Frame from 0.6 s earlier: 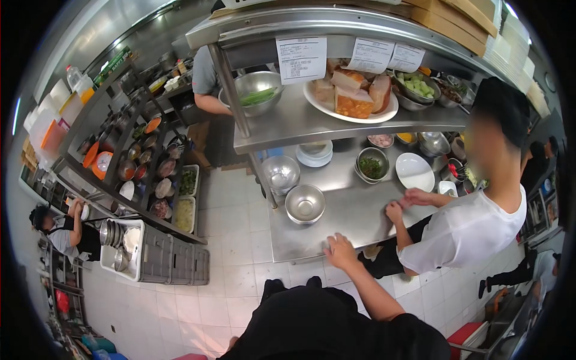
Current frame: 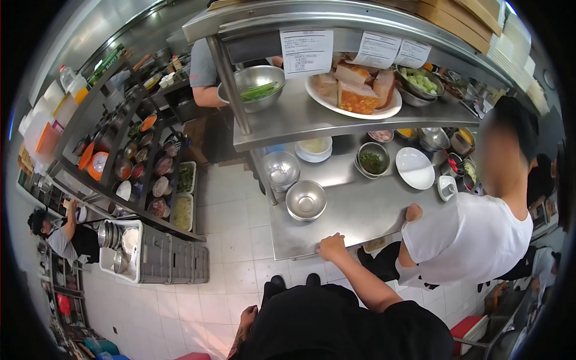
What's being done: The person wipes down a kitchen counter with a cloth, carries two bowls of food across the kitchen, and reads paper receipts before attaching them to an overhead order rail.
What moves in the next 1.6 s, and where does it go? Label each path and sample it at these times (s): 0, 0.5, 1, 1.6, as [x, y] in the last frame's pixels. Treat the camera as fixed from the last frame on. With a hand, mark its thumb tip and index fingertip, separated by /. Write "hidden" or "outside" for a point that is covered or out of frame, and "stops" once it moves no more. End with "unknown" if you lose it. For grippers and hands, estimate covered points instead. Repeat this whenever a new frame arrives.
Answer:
empty stainless steel mixing bowl: [280, 168] [280, 168] [281, 167] [294, 194]
left hand: [255, 305]/[255, 303] [239, 303]/[238, 303] [216, 305]/[217, 307] [245, 240]/[244, 226]
right hand: [317, 249]/[327, 244] [297, 171]/[300, 168] [300, 159]/[302, 154] [313, 204]/[320, 208]

